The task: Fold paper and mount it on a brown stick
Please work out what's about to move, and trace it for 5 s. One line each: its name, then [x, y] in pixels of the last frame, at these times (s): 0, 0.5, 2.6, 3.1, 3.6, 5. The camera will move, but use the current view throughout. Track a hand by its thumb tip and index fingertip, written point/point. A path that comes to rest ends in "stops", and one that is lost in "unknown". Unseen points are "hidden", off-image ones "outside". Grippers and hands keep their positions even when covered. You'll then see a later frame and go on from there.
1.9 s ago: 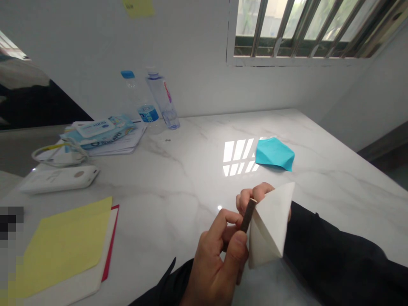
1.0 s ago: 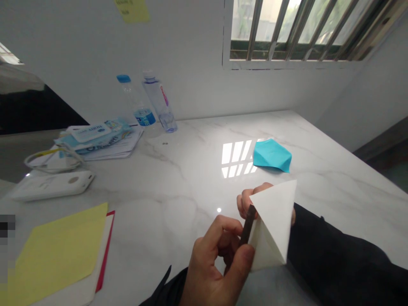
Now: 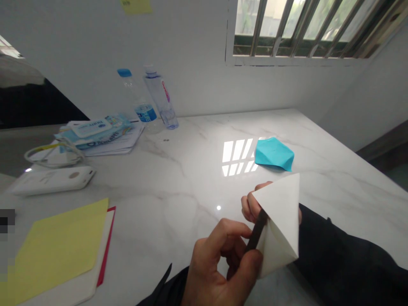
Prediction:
white folded paper pinwheel: [278, 223] [271, 217] [259, 204] [262, 236] [237, 223] [242, 226]
brown stick: [255, 235] [254, 237] hidden hidden [214, 215] [223, 223]
left hand: [253, 250]/[256, 246] [252, 247]/[252, 256] unknown
right hand: [272, 207]/[267, 215] [262, 208]/[265, 214] [256, 211]/[256, 204] [258, 220]/[254, 225] [242, 207]/[237, 215] [244, 210]/[242, 216]

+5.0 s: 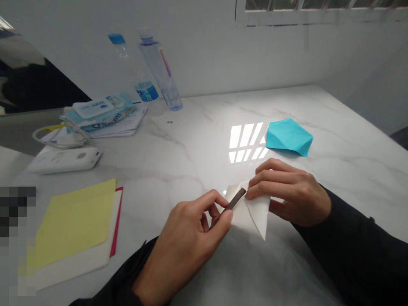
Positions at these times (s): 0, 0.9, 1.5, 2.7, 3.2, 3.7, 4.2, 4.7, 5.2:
white folded paper pinwheel: [249, 211] [252, 209] [248, 212] [249, 216] [246, 202] [181, 131] [190, 103] [222, 89] [230, 106]
brown stick: [228, 207] [231, 208] [224, 217] [225, 220] [220, 221] [179, 236] [214, 193] [190, 146] [190, 147]
left hand: [232, 213]/[231, 216] [239, 221]/[240, 199] [226, 224]/[239, 205] [234, 230]/[245, 208] [242, 229]/[238, 204] [201, 160]/[196, 171] [203, 151]/[194, 141] [190, 150]/[197, 148] [190, 154]/[193, 147]
right hand: [252, 195]/[249, 201] [254, 191]/[247, 191] [254, 190]/[245, 191] [255, 190]/[244, 195] [253, 204]/[243, 179] [245, 167]/[233, 161] [203, 200]/[201, 196] [238, 161]/[241, 140] [240, 165]/[235, 147]

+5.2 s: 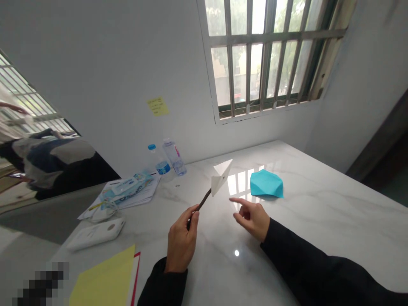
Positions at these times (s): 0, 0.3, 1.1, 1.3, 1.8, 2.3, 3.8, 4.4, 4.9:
white folded paper pinwheel: [221, 176] [227, 180] [230, 181] [230, 183] [236, 184] [223, 179] [215, 157] [195, 168] [226, 181]
brown stick: [199, 207] [204, 209] [207, 211] [208, 211] [211, 212] [202, 207] [222, 205] [217, 210] [228, 223]
left hand: [199, 213]/[201, 206] [204, 215]/[206, 210] [206, 217]/[209, 212] [207, 217]/[210, 212] [209, 217]/[212, 212] [202, 213]/[203, 209] [227, 227]/[226, 219] [228, 228]/[231, 228] [229, 232]/[237, 232]
right hand: [235, 215]/[230, 200] [240, 197]/[239, 189] [247, 192]/[248, 206] [242, 197]/[244, 212] [233, 215]/[238, 226] [235, 218]/[229, 206] [226, 229]/[228, 234] [223, 245]/[228, 249] [220, 243]/[223, 244]

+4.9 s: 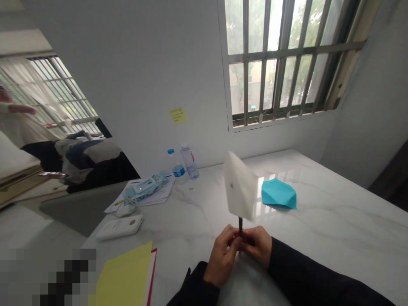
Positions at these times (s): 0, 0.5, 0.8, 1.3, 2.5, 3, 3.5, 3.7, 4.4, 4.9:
white folded paper pinwheel: [240, 185] [248, 204] [248, 187] [240, 177] [235, 177] [240, 180] [221, 164] [218, 168] [200, 189] [237, 197]
brown stick: [240, 227] [239, 236] [241, 226] [240, 220] [240, 221] [240, 224] [231, 214] [228, 218] [226, 248] [228, 220]
left hand: [242, 235]/[249, 235] [242, 235]/[249, 239] [243, 234]/[250, 238] [242, 234]/[249, 237] [241, 238]/[246, 246] [242, 239]/[246, 246] [238, 233]/[241, 240] [238, 232]/[237, 236] [215, 215]/[217, 216] [230, 222]/[233, 223]
right hand: [232, 245]/[235, 247] [233, 244]/[236, 246] [233, 246]/[237, 249] [233, 249]/[237, 252] [239, 254]/[241, 257] [239, 253]/[241, 256] [235, 252]/[241, 256] [235, 250]/[241, 258] [234, 258]/[234, 259] [249, 215]/[247, 200]

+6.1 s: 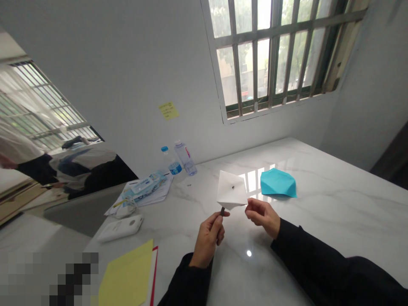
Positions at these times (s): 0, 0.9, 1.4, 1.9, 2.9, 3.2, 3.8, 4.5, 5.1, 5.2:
white folded paper pinwheel: [231, 189] [232, 204] [235, 225] [238, 226] [240, 219] stops
brown stick: [222, 212] [222, 259] [221, 274] [229, 280] [238, 278] [237, 273] [240, 274] stops
left hand: [223, 215]/[229, 215] [228, 221]/[231, 208] [228, 221]/[226, 213] [228, 222]/[226, 213] [235, 230]/[226, 214] [228, 223]/[220, 211] [218, 218]/[217, 207] [243, 235]/[241, 215] stops
right hand: [245, 212]/[243, 207] [245, 207]/[253, 211] [243, 212]/[238, 212] [244, 208]/[244, 207] [247, 200]/[250, 200] [248, 201]/[251, 204] [251, 206]/[253, 202] [252, 209]/[250, 195] stops

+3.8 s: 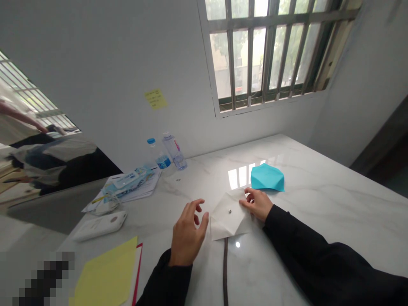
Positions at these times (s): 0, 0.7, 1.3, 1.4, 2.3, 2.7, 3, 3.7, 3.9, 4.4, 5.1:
white folded paper pinwheel: [229, 214] [230, 213] [230, 213] [230, 213] [230, 199] [186, 162] [216, 169] [226, 177] [227, 180] [239, 187] [248, 188]
brown stick: [225, 265] [225, 265] [225, 265] [225, 265] [221, 228] [193, 222] [187, 206] [197, 208] [197, 208] [202, 209] [201, 212]
left hand: [207, 214]/[206, 203] [231, 231]/[230, 210] [231, 230]/[231, 211] [231, 230]/[231, 211] [219, 234]/[219, 239] [193, 205]/[195, 203] [194, 208]/[193, 203] [200, 210]/[201, 204] [200, 210]/[201, 205] [201, 214]/[207, 203] [199, 216]/[206, 204]
right hand: [241, 201]/[242, 198] [241, 205]/[239, 190] [241, 205]/[239, 192] [239, 203]/[240, 192] [241, 189]/[245, 197] [231, 207]/[229, 205] [241, 197]/[242, 178] [245, 191]/[242, 183] [235, 210]/[228, 202] [249, 187]/[252, 168] [246, 198]/[249, 201]

